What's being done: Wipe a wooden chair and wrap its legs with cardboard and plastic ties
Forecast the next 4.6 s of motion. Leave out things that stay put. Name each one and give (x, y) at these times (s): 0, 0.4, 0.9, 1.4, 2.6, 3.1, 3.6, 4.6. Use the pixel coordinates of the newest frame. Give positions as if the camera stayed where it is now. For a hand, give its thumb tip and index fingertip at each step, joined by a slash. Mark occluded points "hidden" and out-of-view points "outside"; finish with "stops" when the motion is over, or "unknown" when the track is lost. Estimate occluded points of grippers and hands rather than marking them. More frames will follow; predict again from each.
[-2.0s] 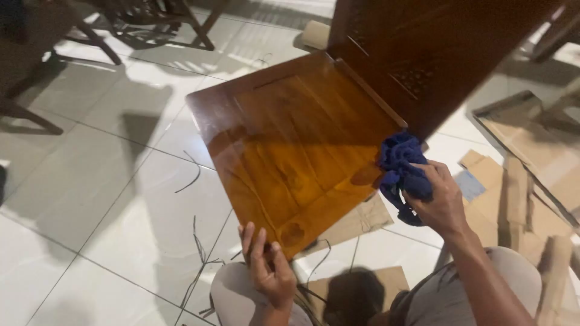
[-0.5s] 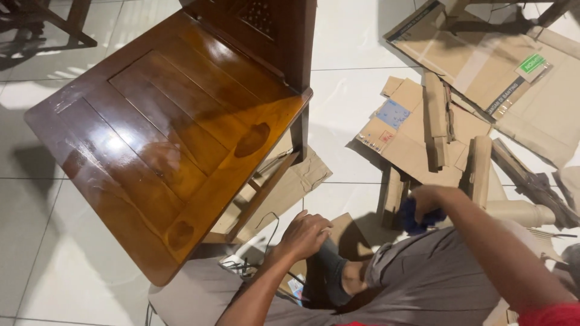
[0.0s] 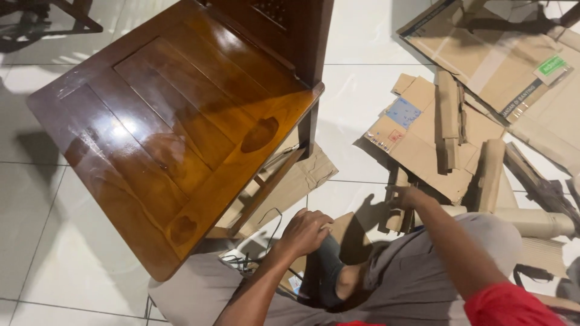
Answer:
glossy wooden chair: (190, 122) (190, 122) (190, 122) (190, 122) (190, 122) (190, 122) (188, 136) (168, 97)
curled cardboard strip: (397, 201) (396, 198) (355, 176) (330, 195) (346, 120) (310, 123) (300, 142) (251, 155)
left hand: (325, 229)/(330, 224) (324, 228)/(328, 224) (326, 219)/(329, 213) (330, 203)/(322, 192) (278, 193)/(266, 184) (229, 225)/(231, 230) (211, 247)/(197, 253) (130, 222)/(116, 222)
right hand: (388, 206)/(389, 191) (382, 210)/(379, 206) (355, 191)/(355, 175) (333, 223)/(328, 194) (352, 152)/(347, 130) (331, 137)/(327, 122) (310, 155)/(309, 119) (268, 174)/(270, 146)

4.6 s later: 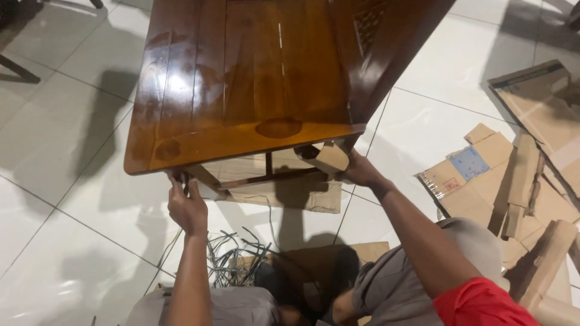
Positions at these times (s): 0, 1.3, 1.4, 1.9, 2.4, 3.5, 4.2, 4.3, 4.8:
glossy wooden chair: (272, 81) (300, 73) stops
curled cardboard strip: (328, 158) (328, 183) (328, 184) (332, 188) (339, 186) (344, 176) stops
left hand: (192, 182)/(180, 178) (209, 145)/(181, 139) (216, 148)/(204, 148) (319, 192)/(320, 192) (361, 191)/(337, 173) (353, 182)/(334, 171) (354, 181)/(328, 169) (357, 182)/(324, 164) (358, 185)/(333, 165)
right hand: (328, 181)/(336, 154) (334, 206)/(341, 181) (334, 208)/(343, 177) (334, 211)/(342, 177) (333, 211)/(341, 183) (337, 186)/(362, 154) (332, 191)/(348, 157) stops

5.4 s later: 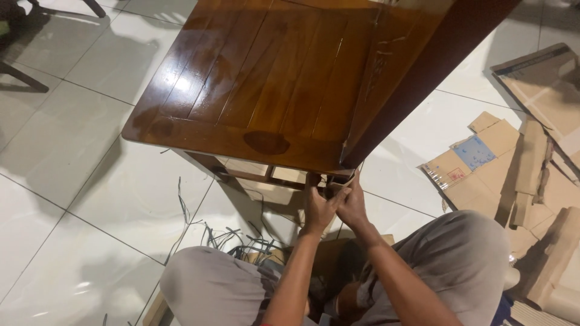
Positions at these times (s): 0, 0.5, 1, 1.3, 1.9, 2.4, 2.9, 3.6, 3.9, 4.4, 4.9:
curled cardboard strip: (339, 184) (341, 184) (343, 187) (338, 184) (340, 185) (344, 185) (348, 190) (350, 193) (346, 185) (341, 188) (345, 181)
left hand: (352, 191)/(326, 170) (346, 186)/(334, 185) (346, 186)/(340, 187) (340, 184)/(319, 174) (357, 188)/(350, 176) (354, 189)/(337, 173) (364, 192)/(346, 183) (358, 190)/(348, 182) (356, 185)/(342, 176) (352, 189)/(343, 184) (354, 194)/(346, 183)
right hand: (337, 187)/(344, 160) (334, 188)/(345, 157) (331, 191)/(346, 158) (324, 188)/(330, 163) (314, 196)/(322, 179) (320, 198)/(328, 183) (328, 194)/(341, 181) (328, 200)/(340, 179) (328, 204)/(339, 180) (345, 205)/(350, 192) (344, 195)/(353, 174)

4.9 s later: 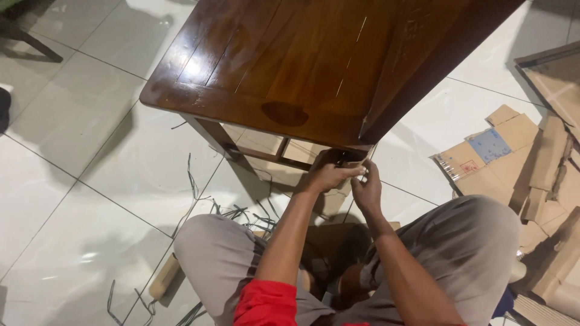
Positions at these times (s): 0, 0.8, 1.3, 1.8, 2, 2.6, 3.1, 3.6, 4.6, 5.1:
curled cardboard strip: (353, 167) (353, 167) (352, 165) (354, 168) (354, 169) (350, 170) (333, 176) (320, 171) stops
left hand: (365, 176)/(356, 165) (364, 173)/(353, 155) (359, 172)/(348, 157) (361, 172)/(349, 181) (359, 172)/(346, 185) (360, 175)/(345, 186) (347, 179)/(335, 166) (274, 210)/(264, 205) (264, 227)/(254, 223) (235, 211)/(221, 206)
right hand: (352, 179)/(363, 159) (342, 169)/(353, 152) (343, 173)/(354, 151) (346, 173)/(360, 147) (347, 172)/(357, 147) (345, 173)/(365, 144) (330, 181)/(348, 167) (310, 205)/(317, 195) (298, 232)/(300, 220) (289, 221)/(290, 213)

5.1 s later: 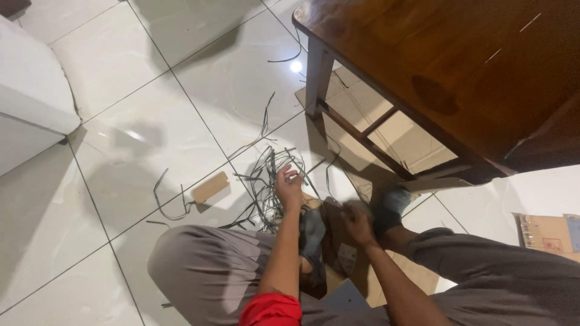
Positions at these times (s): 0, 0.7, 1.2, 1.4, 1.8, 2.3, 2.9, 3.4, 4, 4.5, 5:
curled cardboard strip: (437, 184) (437, 184) (437, 184) (437, 184) (437, 184) (437, 184) (437, 184) (437, 184) (437, 184) (454, 191) (461, 186)
black plastic tie: hidden (291, 177) (320, 175) (326, 180) (329, 179) (344, 184) (353, 181) (366, 189) (426, 193) (476, 205) (468, 185)
left hand: (300, 177)/(290, 165) (282, 164)/(283, 164) (319, 167)/(306, 160) (328, 169)/(316, 163) (304, 163)/(297, 161) (266, 166)/(258, 165) (275, 169)/(260, 178) (366, 171)/(364, 171) (430, 194)/(424, 194) (465, 200)/(460, 161) (456, 165)/(466, 166)
right hand: (341, 211)/(344, 204) (342, 205)/(342, 200) (335, 193)/(335, 176) (330, 195)/(333, 177) (351, 191)/(345, 193) (358, 193)/(357, 197) (364, 190)/(363, 194) (370, 192)/(371, 197) (425, 199)/(422, 196) (515, 213)/(514, 212) (465, 184)/(484, 170)

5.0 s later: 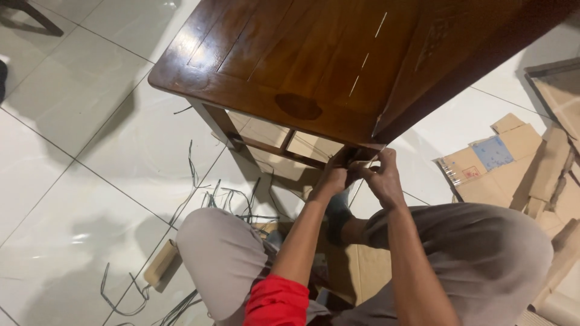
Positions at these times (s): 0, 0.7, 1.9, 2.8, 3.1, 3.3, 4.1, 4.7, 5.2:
curled cardboard strip: (361, 167) (350, 175) stops
black plastic tie: (364, 164) (355, 170) (356, 179) (360, 187) (359, 185) (358, 186) (350, 186) stops
left hand: (351, 150)/(359, 148) (336, 166)/(339, 161) (349, 189)/(358, 187) (356, 182)/(364, 189) (351, 183)/(362, 188) (356, 185)/(363, 188) (360, 191)/(363, 196) (345, 192)/(347, 185) (343, 184)/(345, 186)
right hand: (357, 166)/(368, 148) (347, 183)/(355, 158) (351, 184)/(364, 164) (364, 196)/(363, 197) (358, 198)/(358, 200) (354, 199)/(354, 200) (354, 187)/(360, 192) stops

